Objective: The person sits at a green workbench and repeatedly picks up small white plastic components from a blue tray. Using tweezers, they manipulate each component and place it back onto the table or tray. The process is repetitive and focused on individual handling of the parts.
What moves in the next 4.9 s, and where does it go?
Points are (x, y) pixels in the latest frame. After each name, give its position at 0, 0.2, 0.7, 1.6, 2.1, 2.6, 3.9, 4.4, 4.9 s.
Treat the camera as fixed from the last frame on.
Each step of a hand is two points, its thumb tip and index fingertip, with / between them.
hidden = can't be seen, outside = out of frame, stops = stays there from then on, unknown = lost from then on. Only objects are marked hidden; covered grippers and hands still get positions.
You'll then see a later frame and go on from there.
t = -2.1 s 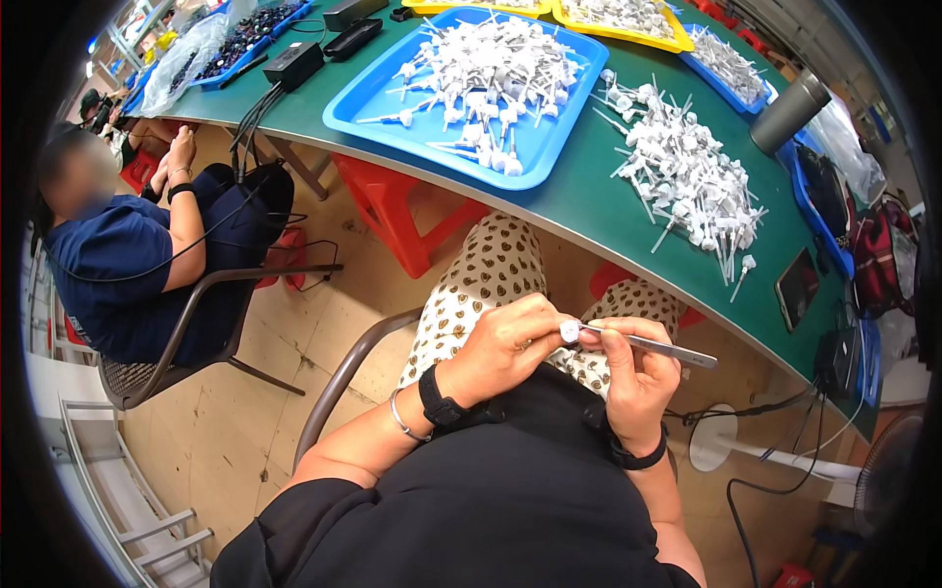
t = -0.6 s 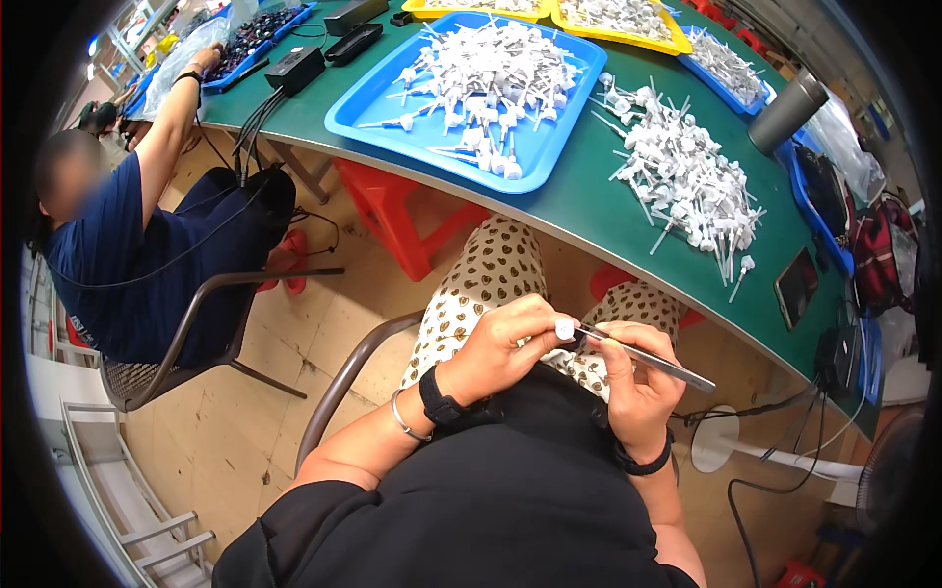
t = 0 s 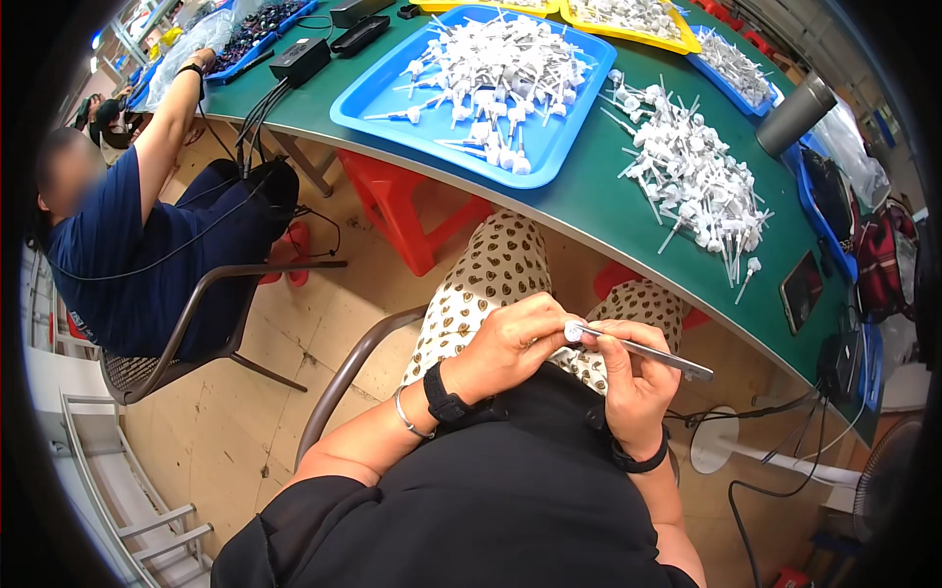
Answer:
metal tweezers: (649, 353) (649, 352) (649, 350) (649, 347) (639, 353) (657, 339) (723, 307) (718, 304) (668, 313)
white plastic stemmed component: hidden hidden hidden hidden hidden hidden hidden (664, 256) (609, 296)
left hand: (569, 337)/(584, 323) (569, 337)/(584, 323) (567, 339)/(583, 326) (567, 338)/(582, 325) (567, 341)/(581, 327) (566, 329)/(580, 315) (630, 178)/(634, 164) (651, 266)/(652, 251) (602, 301)/(604, 283)
right hand: (600, 339)/(601, 329) (600, 338)/(601, 328) (603, 338)/(604, 329) (602, 335)/(602, 328) (590, 338)/(592, 333) (617, 333)/(624, 315) (716, 302)/(705, 286) (719, 304)/(696, 287) (656, 312)/(647, 298)

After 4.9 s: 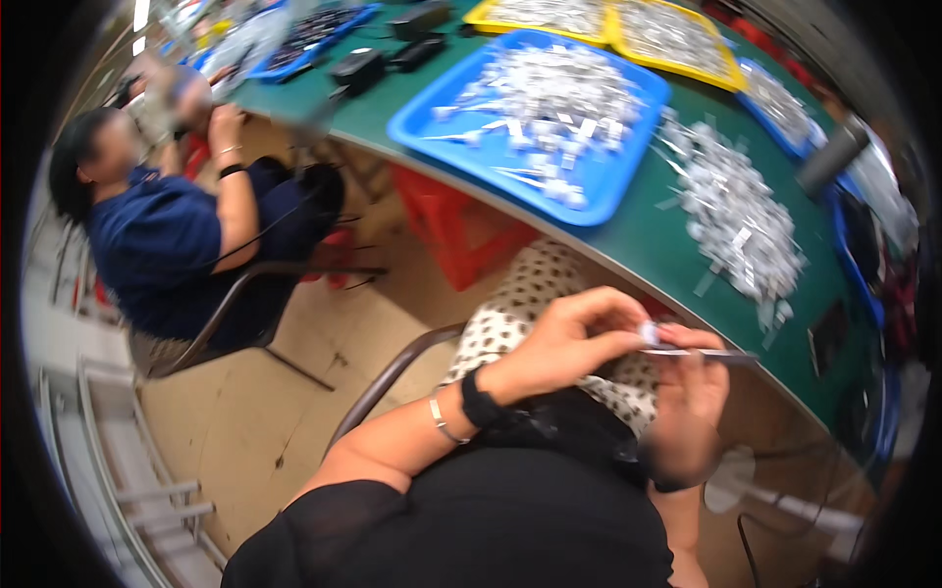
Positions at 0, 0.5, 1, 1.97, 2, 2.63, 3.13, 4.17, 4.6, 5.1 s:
metal tweezers: (701, 354) (691, 365) (683, 384) (679, 392) (679, 392) (687, 384) stops
white plastic stemmed component: (648, 334) (619, 340) (617, 344) (620, 351) stops
left hand: (641, 338)/(644, 321) (612, 349)/(617, 333) (620, 350)/(623, 340) (611, 354)/(619, 344) stops
right hand: (690, 353)/(683, 339) (667, 359)/(666, 342) (648, 366)/(654, 352) (641, 365)/(650, 355) (641, 365)/(651, 354) (652, 363)/(654, 354) (648, 360)/(648, 354) stops

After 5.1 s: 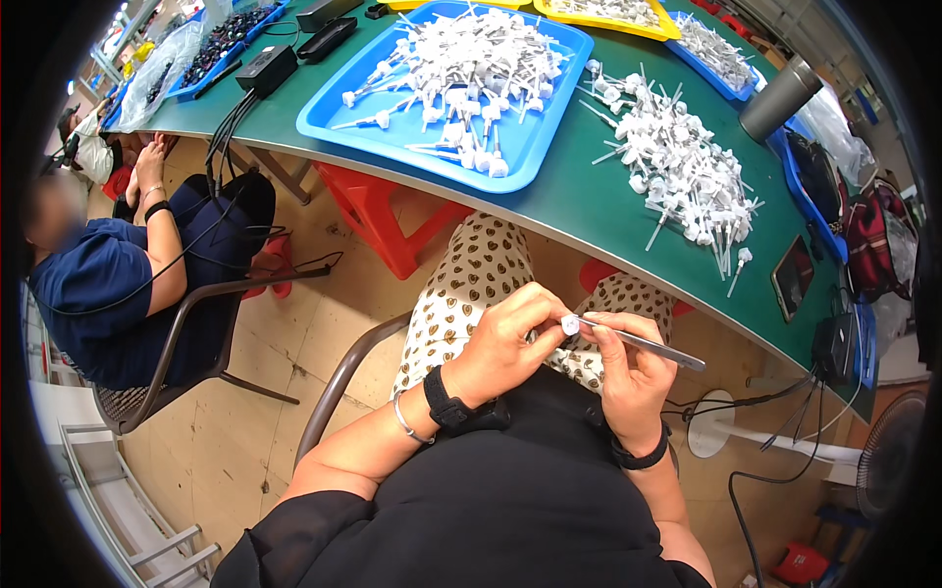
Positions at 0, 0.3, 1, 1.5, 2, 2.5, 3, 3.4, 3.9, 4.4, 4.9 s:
metal tweezers: (643, 343) (645, 343) (640, 340) (642, 353) (640, 347) (641, 345) (642, 342) (630, 347) (666, 333) (695, 331) (716, 337)
left hand: (563, 328)/(567, 319) (563, 326)/(564, 319) (561, 329)/(565, 322) (563, 330)/(567, 321) (564, 330)/(566, 319) (564, 329)/(566, 320) (563, 331)/(567, 321) (561, 334)/(564, 325) (565, 327)/(564, 319) (432, 82)/(427, 51) (652, 178)/(651, 158)
right hand: (598, 330)/(599, 318) (600, 329)/(601, 319) (593, 329)/(594, 320) (593, 335)/(599, 323) (591, 333)/(596, 322) (591, 331)/(596, 322) (591, 330)/(595, 321) (585, 332)/(588, 328) (633, 325)/(635, 308) (670, 323)/(670, 306) (690, 327)/(692, 309)

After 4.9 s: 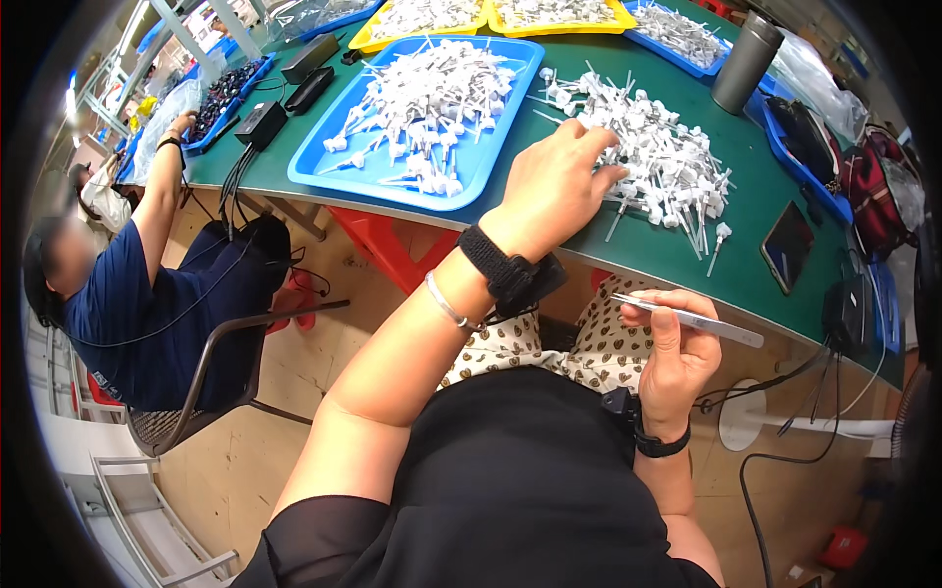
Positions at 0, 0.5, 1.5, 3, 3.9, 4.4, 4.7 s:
metal tweezers: (689, 319) (683, 316) (666, 313) (632, 340) (575, 331) (598, 308) (651, 320)
white plastic stemmed component: hidden hidden (557, 152) (550, 323) (544, 337) (553, 324) (551, 325)
left hand: (609, 171)/(606, 153) (570, 184)/(558, 179) (561, 169)/(554, 133) (554, 331)/(567, 309) (539, 318)/(546, 330) (554, 342)/(563, 321) (555, 336)/(551, 322)
right hand: (658, 311)/(661, 294) (655, 308)/(652, 296) (643, 308)/(637, 298) (594, 330)/(596, 320) (549, 338)/(551, 333) (573, 320)/(557, 314) (661, 322)/(620, 292)

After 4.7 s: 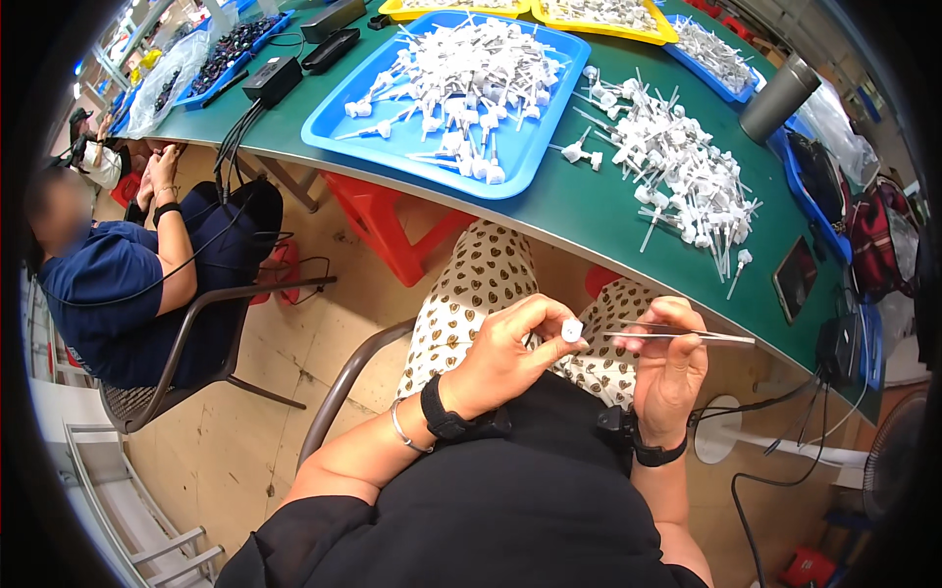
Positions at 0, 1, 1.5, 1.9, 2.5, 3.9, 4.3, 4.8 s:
metal tweezers: (680, 337) (642, 361) (651, 346) (650, 347) (649, 357) (648, 348) stops
right hand: (691, 341)/(651, 306) (599, 344)/(604, 330) (615, 336)/(612, 325) (611, 336)/(607, 327) stops

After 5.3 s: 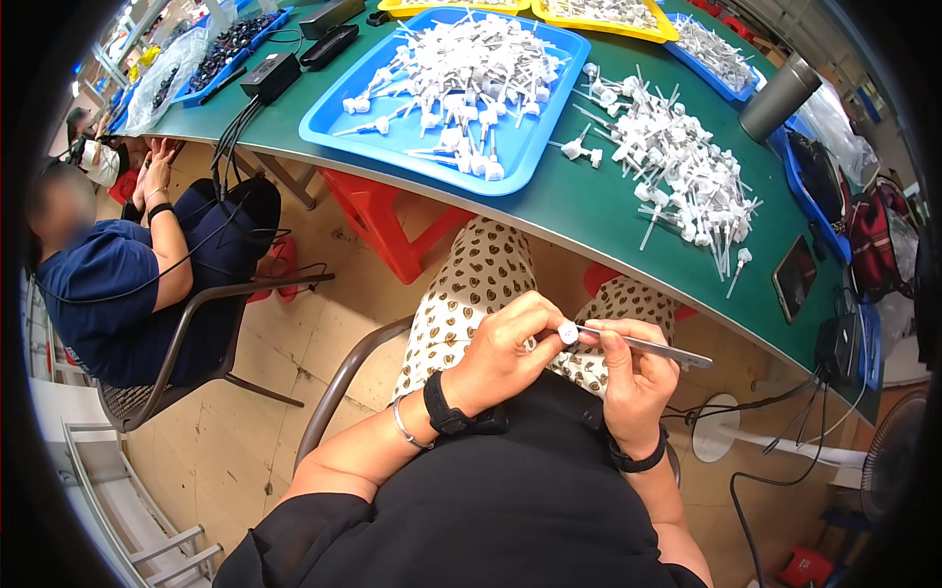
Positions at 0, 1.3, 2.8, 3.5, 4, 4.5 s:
metal tweezers: (648, 345) (650, 354) (630, 350) (685, 331) (704, 333) (711, 331)
white plastic stemmed component: (568, 332) (566, 330) (568, 341) (486, 117) hidden hidden
white plastic stemmed component: (571, 148) (571, 148) (571, 148) (571, 148) (593, 181) (619, 226)
left hand: (561, 337)/(564, 330) (559, 336)/(564, 327) (561, 345)/(563, 337) (496, 126)/(498, 122) (555, 146)/(570, 146) (616, 244)/(609, 227)
right hand: (606, 335)/(604, 326) (606, 338)/(609, 327) (585, 341)/(586, 332) (661, 323)/(660, 305) (680, 325)/(680, 305) (697, 329)/(691, 307)

